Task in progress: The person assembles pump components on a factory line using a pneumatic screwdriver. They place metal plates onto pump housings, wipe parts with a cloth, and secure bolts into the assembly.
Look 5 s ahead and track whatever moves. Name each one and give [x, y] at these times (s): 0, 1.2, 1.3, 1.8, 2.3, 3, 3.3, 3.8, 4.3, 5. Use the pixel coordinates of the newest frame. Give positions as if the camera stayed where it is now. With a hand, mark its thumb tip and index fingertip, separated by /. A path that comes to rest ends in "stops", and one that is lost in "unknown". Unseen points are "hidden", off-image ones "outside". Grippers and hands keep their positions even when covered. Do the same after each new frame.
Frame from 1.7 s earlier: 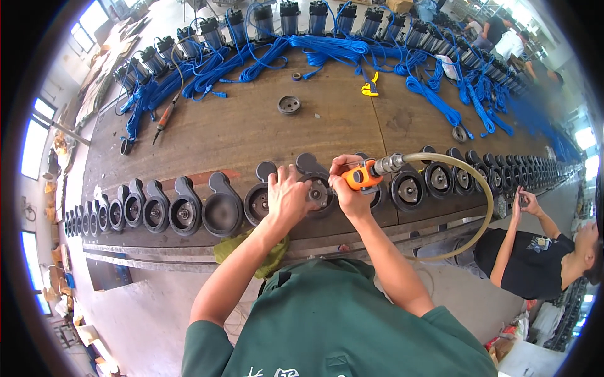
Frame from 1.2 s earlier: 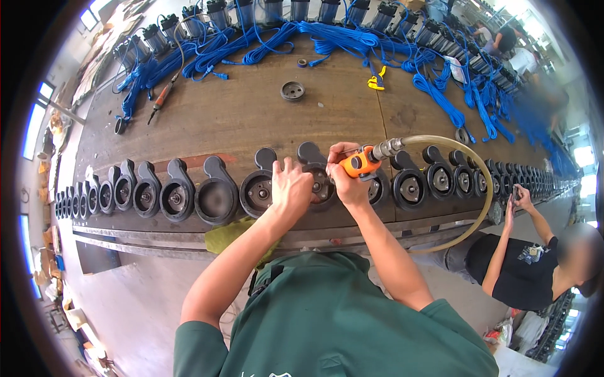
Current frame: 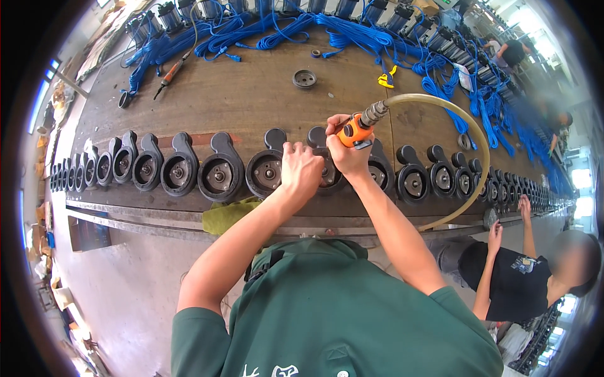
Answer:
orange pneumatic screwdriver: [354, 131] [375, 162] [374, 163] [367, 165] [368, 158] [346, 151] [335, 153] [367, 146] [372, 138] [376, 156]
left hand: [320, 183]/[311, 169] [320, 184]/[311, 170] [320, 184]/[311, 170] [320, 183]/[312, 170] [320, 200]/[307, 195] [321, 182]/[316, 186] [325, 175]/[315, 186] [321, 181]/[316, 185] stops
right hand: [330, 134]/[332, 125] [345, 161]/[350, 150] [344, 162]/[350, 150] [338, 165]/[341, 155] [338, 158]/[342, 143] [317, 155]/[319, 143] [307, 160]/[309, 149] [335, 147]/[335, 130] [345, 138]/[346, 126] [348, 153]/[351, 136]

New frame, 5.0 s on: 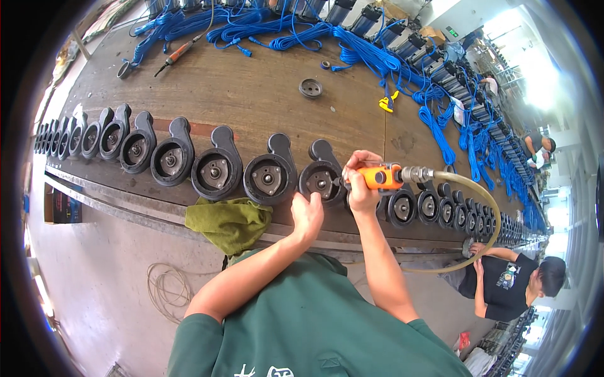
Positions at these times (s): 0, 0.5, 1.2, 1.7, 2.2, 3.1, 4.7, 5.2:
orange pneumatic screwdriver: [378, 177] [377, 191] [360, 194] [414, 236] [454, 240] [441, 225] [414, 181] [407, 174]
olive green cloth: [228, 222] [228, 222] [228, 222] [265, 218] [263, 218] [265, 226] stops
left hand: [315, 193]/[307, 198] [316, 194]/[308, 198] [314, 196]/[311, 196] [247, 219]/[228, 206] [261, 214]/[249, 215] [348, 203]/[359, 189] [348, 206]/[350, 192] [348, 203]/[350, 192]
right hand: [351, 170]/[357, 154] [351, 185]/[356, 172] [341, 188]/[344, 178] [404, 221]/[409, 215] [437, 229]/[445, 219] [422, 213]/[433, 203] [392, 175]/[399, 167] [387, 171]/[391, 165]

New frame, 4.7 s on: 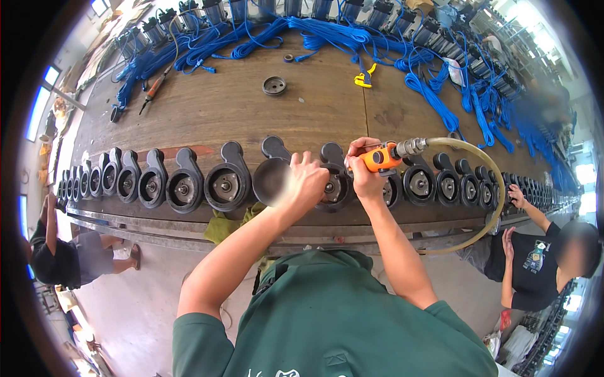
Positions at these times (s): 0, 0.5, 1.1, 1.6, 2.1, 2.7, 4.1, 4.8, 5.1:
orange pneumatic screwdriver: [380, 157] [367, 151] [368, 157] [380, 176] [371, 181] [365, 181] [357, 157] [340, 166] [339, 163]
left hand: [320, 198]/[320, 183] [320, 195]/[319, 183] [320, 194]/[318, 182] [320, 188]/[321, 182] [322, 184]/[322, 180] [318, 207]/[315, 214] [326, 192]/[320, 198] stops
right hand: [351, 156]/[357, 145] [341, 153]/[344, 145] [342, 157]/[344, 144] [350, 176]/[354, 164] [341, 183]/[345, 172] [339, 184]/[340, 170] [329, 163]/[329, 149] [315, 170]/[317, 157] [316, 168]/[317, 156]

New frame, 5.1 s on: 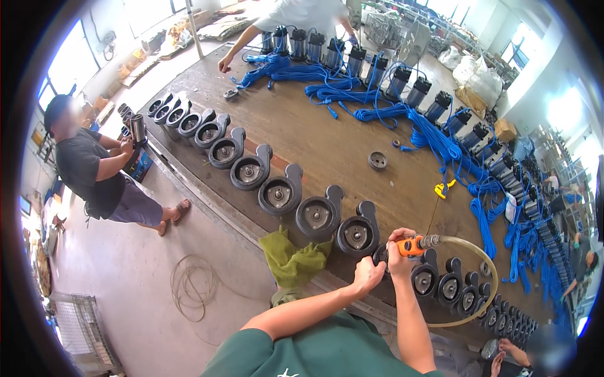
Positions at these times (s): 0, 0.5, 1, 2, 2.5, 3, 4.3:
orange pneumatic screwdriver: [410, 246] [411, 251] [398, 250] [440, 260] [434, 254] [435, 257] [423, 278]
right hand: [392, 242]/[398, 234] [391, 243]/[398, 237] [384, 241]/[388, 237] [419, 249]/[424, 242] [417, 245]/[421, 239] [415, 247]/[419, 237] [402, 268]/[406, 262]

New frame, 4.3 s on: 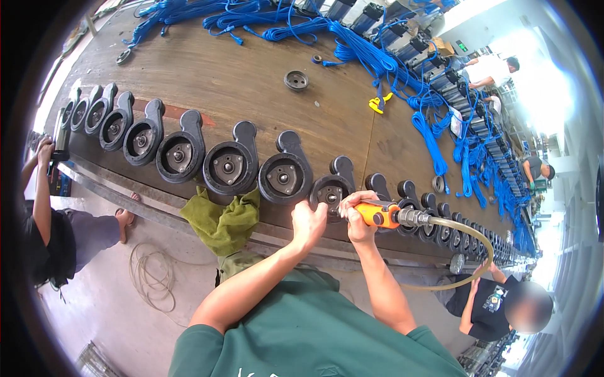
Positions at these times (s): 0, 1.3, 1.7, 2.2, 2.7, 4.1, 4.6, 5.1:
orange pneumatic screwdriver: [378, 215] [451, 249] [442, 261] [429, 221] [421, 212] [417, 196] [425, 204] [424, 216]
left hand: [321, 204]/[315, 204] [372, 222]/[373, 212] [362, 220]/[373, 201] [366, 221]/[370, 199] [363, 224]/[365, 204] [364, 219]/[361, 206] stops
right hand: [350, 207]/[354, 199] [437, 242]/[441, 233] [428, 248]/[429, 244] [413, 212]/[418, 203] [404, 204]/[408, 196] [397, 191]/[402, 186] [403, 198]/[407, 191] [404, 211]/[408, 203]

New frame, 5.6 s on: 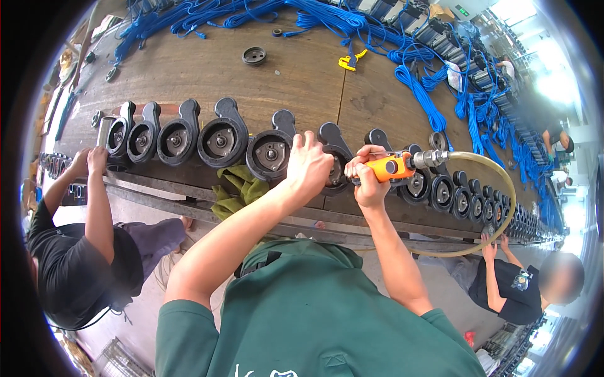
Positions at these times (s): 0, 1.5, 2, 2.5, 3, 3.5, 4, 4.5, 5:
orange pneumatic screwdriver: [389, 168] [386, 168] [375, 173] [372, 177] [369, 154] [366, 150] [351, 151] [345, 151] [388, 170]
right hand: [359, 163]/[361, 153] [356, 164]/[358, 155] [346, 169]/[348, 160] [342, 172]/[344, 162] [338, 151]/[340, 139] [334, 150]/[336, 138] [318, 154]/[321, 144] [316, 155]/[318, 143] [358, 166]/[360, 154]

